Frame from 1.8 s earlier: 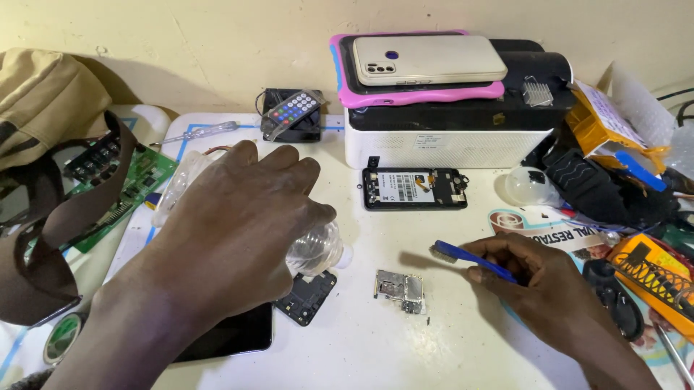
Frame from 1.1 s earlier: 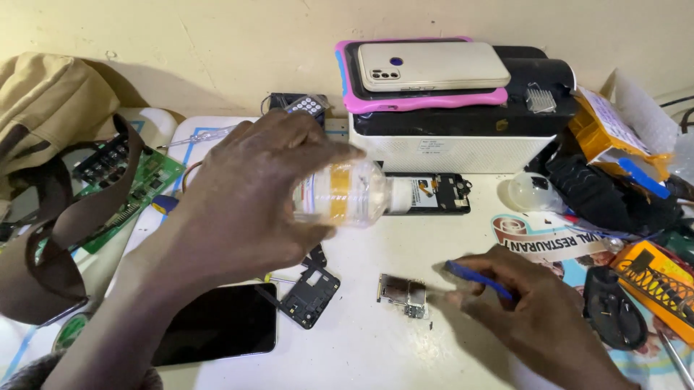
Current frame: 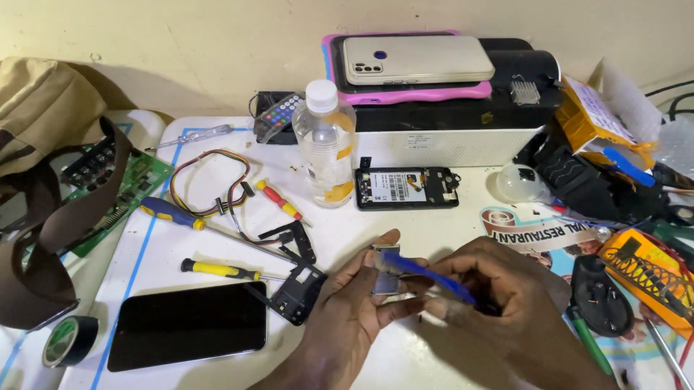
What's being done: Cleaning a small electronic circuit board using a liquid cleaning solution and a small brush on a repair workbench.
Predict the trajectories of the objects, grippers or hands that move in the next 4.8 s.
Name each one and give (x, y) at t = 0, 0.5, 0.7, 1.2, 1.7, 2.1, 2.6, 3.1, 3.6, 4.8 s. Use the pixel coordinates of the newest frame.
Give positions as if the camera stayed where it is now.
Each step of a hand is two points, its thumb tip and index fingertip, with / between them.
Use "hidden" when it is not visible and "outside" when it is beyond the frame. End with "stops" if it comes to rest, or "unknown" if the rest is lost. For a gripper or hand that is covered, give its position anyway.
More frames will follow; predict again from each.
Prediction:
small blue brush: (439, 281) (463, 263) (473, 261) (457, 279) (449, 287) (465, 272) (472, 266) (448, 277) (488, 235) hidden
small phone circuit board: (387, 271) (404, 291) (407, 289) (400, 296) (406, 301) (408, 299) (413, 290) (420, 294) (417, 287) hidden
left hand: (375, 260)/(396, 236) (422, 321)/(415, 260) (423, 315)/(420, 258) (392, 265)/(423, 263) (416, 326)/(419, 268) (422, 315)/(428, 274) (419, 305)/(420, 275) (419, 311)/(418, 281) (408, 287)/(419, 270) (412, 339)/(448, 335)
right hand: (431, 302)/(428, 277) (484, 266)/(475, 256) (479, 263)/(480, 254) (458, 281)/(464, 274) (455, 289)/(456, 280) (471, 279)/(470, 267) (477, 265)/(485, 258) (453, 278)/(454, 270) (500, 245)/(482, 252) (352, 233)/(339, 229)

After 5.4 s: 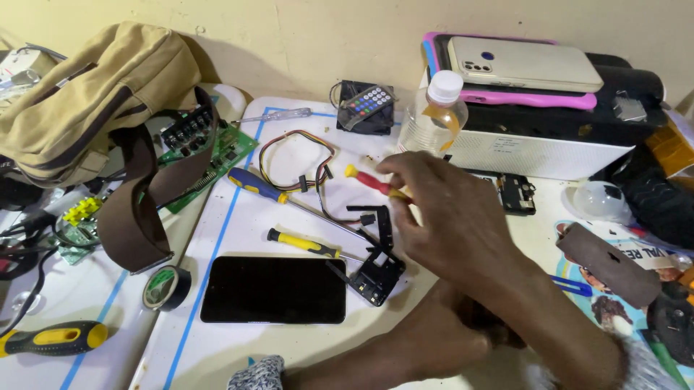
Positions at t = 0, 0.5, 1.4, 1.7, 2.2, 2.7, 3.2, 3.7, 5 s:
small phone circuit board: hidden (476, 269) (461, 254) (460, 257) stops
red and yellow screwdriver: (380, 185) (566, 316) (510, 323) stops
left hand: (499, 335)/(515, 324) (476, 255)/(470, 244) (442, 221)/(467, 236) (442, 223)/(466, 236) (443, 225)/(460, 237) stops
right hand: (401, 201)/(383, 167) (531, 312)/(559, 308) (481, 303)/(493, 297) (477, 303)/(488, 299) (479, 301)/(490, 303) (475, 304)/(488, 300) (478, 306)/(489, 302) (479, 311)/(486, 303) (477, 305)/(490, 307)

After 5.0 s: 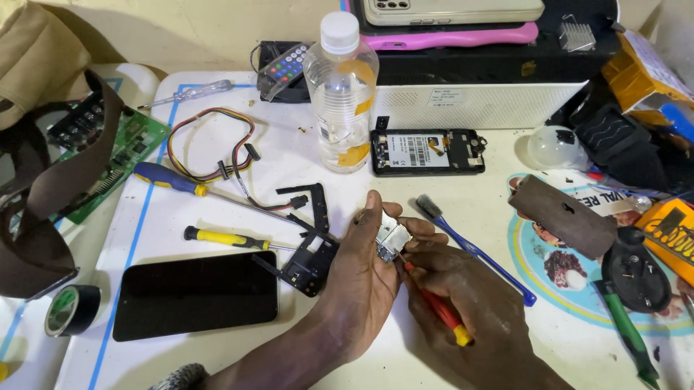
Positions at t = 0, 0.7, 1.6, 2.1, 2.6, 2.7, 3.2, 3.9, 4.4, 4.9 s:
small phone circuit board: (391, 236) (394, 238) (397, 240) (402, 236) (427, 246) (430, 251) stops
red and yellow screwdriver: (435, 302) (439, 302) (439, 302) (510, 267) (538, 260) (537, 259) (499, 272) (502, 282) (507, 273) (488, 293)
left hand: (369, 196)/(393, 212) (373, 200)/(399, 212) (377, 202)/(399, 214) (383, 208)/(426, 205) (443, 255)/(444, 215) (446, 265)/(430, 230) (433, 256)/(445, 227) (432, 259)/(446, 240) stops
right hand: (405, 283)/(416, 285) (410, 285)/(421, 283) (409, 282)/(421, 284) (472, 248)/(460, 235) (481, 252)/(494, 229) (479, 257)/(492, 231) (471, 271)/(461, 255) (492, 289)/(463, 271) (458, 280)/(473, 259) (477, 296)/(457, 284)

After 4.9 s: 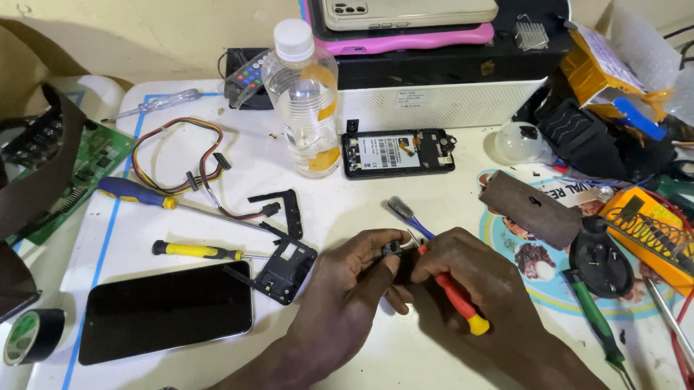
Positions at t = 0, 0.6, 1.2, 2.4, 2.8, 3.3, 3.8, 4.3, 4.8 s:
clear plastic bottle with white cap: (304, 102) (304, 102) (304, 102) (304, 102) (304, 102) (304, 102) (304, 102) (304, 102) (445, 54)
small phone circuit board: (399, 249) (405, 250) (401, 252) (414, 234) (428, 245) (433, 242) (420, 252) (405, 251) (381, 236)
red and yellow screwdriver: (451, 289) (488, 239) (485, 251) (450, 245) stops
left hand: (394, 259)/(411, 240) (392, 254)/(407, 233) (401, 271)/(408, 234) (391, 247)/(401, 226) (383, 255)/(392, 201) (367, 223)/(389, 263) (414, 283)/(409, 228) (392, 266)/(388, 243) (386, 261)/(380, 220)
right hand: (441, 293)/(423, 282) (444, 246)/(453, 227) (440, 261)/(449, 237) (447, 262)/(442, 222) (460, 270)/(457, 235) (464, 272)/(469, 238) (446, 269)/(445, 243) (374, 195)/(383, 134) (400, 81)/(409, 50)

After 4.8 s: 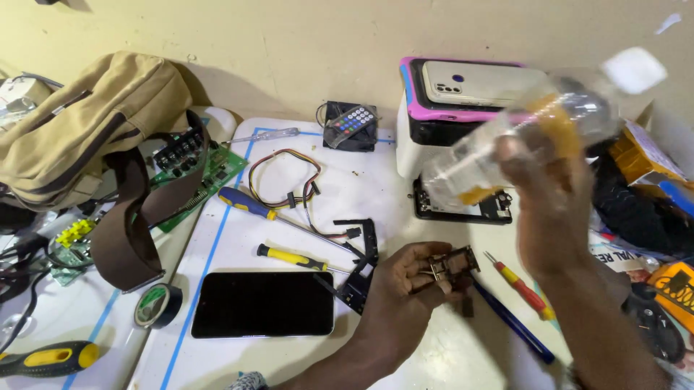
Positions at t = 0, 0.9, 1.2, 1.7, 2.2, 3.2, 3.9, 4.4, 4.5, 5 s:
clear plastic bottle with white cap: (537, 132) (564, 253) (565, 252) (562, 253) (562, 252) (379, 144) stops
small blue brush: (501, 309) (501, 309) (501, 309) (501, 309) (501, 309) (501, 309) (521, 268) (520, 271) (513, 276) (490, 283)
small phone circuit board: (453, 265) (459, 267) (459, 266) (458, 267) (459, 266) (455, 266) (453, 265) (457, 271) (457, 273) (458, 282)
left hand: (458, 288)/(452, 252) (466, 292)/(456, 250) (466, 293)/(457, 253) (465, 295)/(457, 254) (467, 294)/(455, 251) (455, 295)/(452, 252) (464, 289)/(451, 252) (467, 296)/(455, 259) (467, 298)/(457, 261) (467, 306)/(461, 270)
right hand: (505, 147)/(508, 126) (594, 269)/(583, 226) (598, 278)/(587, 221) (591, 261)/(583, 226) (571, 274)/(584, 219) (420, 185)/(443, 125) (527, 291)/(531, 270) (531, 280)/(533, 272) (523, 284)/(523, 276) (498, 288)/(492, 280)

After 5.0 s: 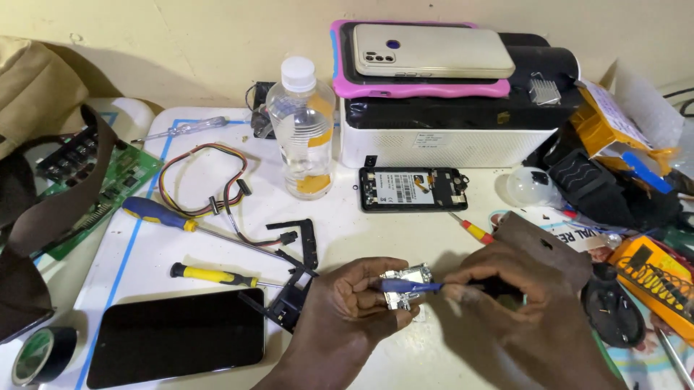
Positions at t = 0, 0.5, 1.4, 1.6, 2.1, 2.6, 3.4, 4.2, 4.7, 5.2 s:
small blue brush: (441, 287) (482, 272) (430, 294) (471, 269) (434, 300) (455, 278) (500, 247) (455, 249) stops
small phone circuit board: (408, 287) (406, 280) (407, 284) (408, 285) (405, 280) (400, 272) (404, 274) (437, 293) (444, 295) (445, 296)
left hand: (417, 315)/(411, 272) (418, 312)/(409, 264) (421, 319)/(413, 273) (419, 315)/(410, 266) (417, 315)/(405, 263) (415, 304)/(401, 255) (415, 308)/(402, 258) (431, 330)/(414, 262) (438, 336)/(420, 270) (439, 334)/(415, 269)
right hand: (451, 291)/(444, 282) (492, 272)/(493, 266) (433, 294)/(440, 292) (479, 269)/(488, 264) (438, 301)/(439, 293) (462, 284)/(460, 275) (500, 253)/(510, 246) (453, 316)/(454, 265) (458, 318)/(462, 259) (467, 322)/(468, 263)

